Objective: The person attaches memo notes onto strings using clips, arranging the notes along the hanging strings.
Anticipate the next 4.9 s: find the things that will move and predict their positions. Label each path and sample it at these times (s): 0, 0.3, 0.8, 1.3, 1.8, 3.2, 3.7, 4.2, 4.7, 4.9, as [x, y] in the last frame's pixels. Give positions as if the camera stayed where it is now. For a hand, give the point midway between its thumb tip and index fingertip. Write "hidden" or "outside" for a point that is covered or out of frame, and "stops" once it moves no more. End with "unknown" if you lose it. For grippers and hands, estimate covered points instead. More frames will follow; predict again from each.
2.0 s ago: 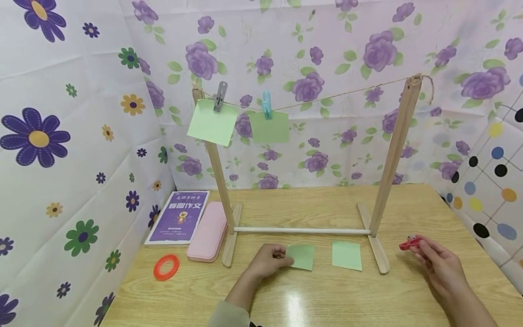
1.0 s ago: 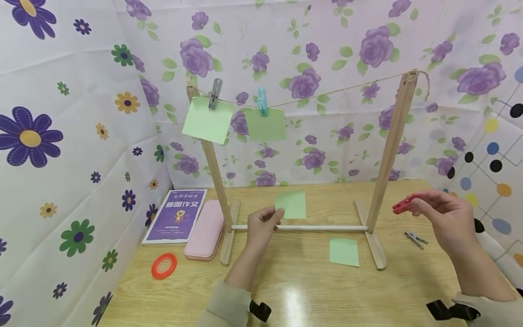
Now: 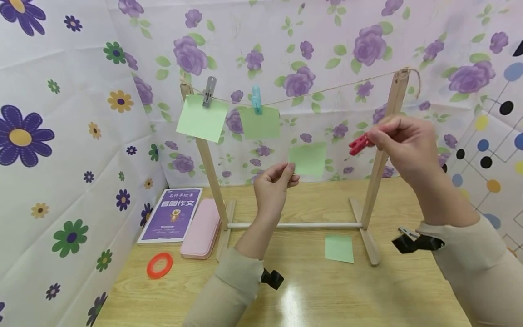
green memo note: [307, 160] [311, 149] [310, 140] [310, 136] [311, 129] [312, 126] [312, 126] [311, 126] [315, 121] [314, 122]
red clothespin: [360, 144] [345, 111] [327, 78] [319, 89] [318, 93] [315, 102] [314, 101] [314, 101] [312, 96] [312, 96]
left hand: [290, 165] [290, 157] [290, 151] [291, 148] [292, 142] [292, 139] stops
right hand: [365, 135] [350, 102] [329, 67] [314, 78] [314, 83] [309, 94] [306, 96] [309, 75] [370, 97] [374, 119]

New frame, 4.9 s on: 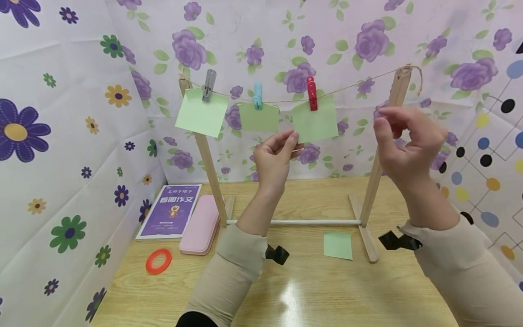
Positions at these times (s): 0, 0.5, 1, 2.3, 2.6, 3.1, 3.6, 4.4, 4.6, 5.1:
green memo note: [337, 245] [337, 245] [337, 245] [337, 245] [337, 246] [335, 248] [332, 250] [328, 235] [326, 225] [330, 207]
gray clothespin: [406, 232] [406, 232] [406, 232] [405, 231] [403, 232] [404, 232] [410, 225] [411, 218] [411, 212] [413, 194]
left hand: [293, 134] [292, 145] [294, 185] [324, 238] [323, 242] [318, 251] [317, 251] [316, 236] [313, 220] [315, 206]
right hand: [376, 116] [386, 164] [390, 204] [404, 231] [403, 235] [403, 233] [409, 224] [415, 216] [414, 209] [419, 189]

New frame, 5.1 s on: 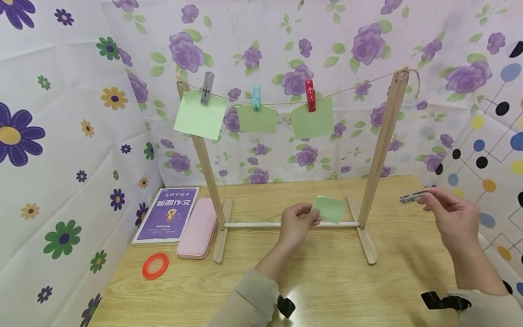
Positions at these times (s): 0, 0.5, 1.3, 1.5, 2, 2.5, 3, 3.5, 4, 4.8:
green memo note: [329, 210] [325, 191] [351, 168] [357, 155] [360, 138] [367, 125] [367, 122] [367, 120] [367, 116] [368, 115]
gray clothespin: [413, 197] [419, 175] [421, 133] [418, 117] [404, 74] [382, 64] [375, 76] [375, 81] stops
left hand: [313, 208] [314, 199] [331, 176] [335, 167] [338, 153] [344, 142] [344, 139] [344, 138] [344, 135] [345, 133]
right hand: [416, 191] [426, 169] [432, 123] [431, 106] [416, 59] [388, 47] [376, 62] [377, 67] [376, 69] [373, 74]

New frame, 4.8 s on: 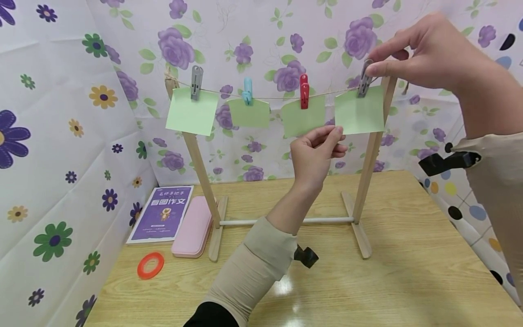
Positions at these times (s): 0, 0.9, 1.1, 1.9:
left hand: [337, 130] [337, 130] [337, 130] [333, 158]

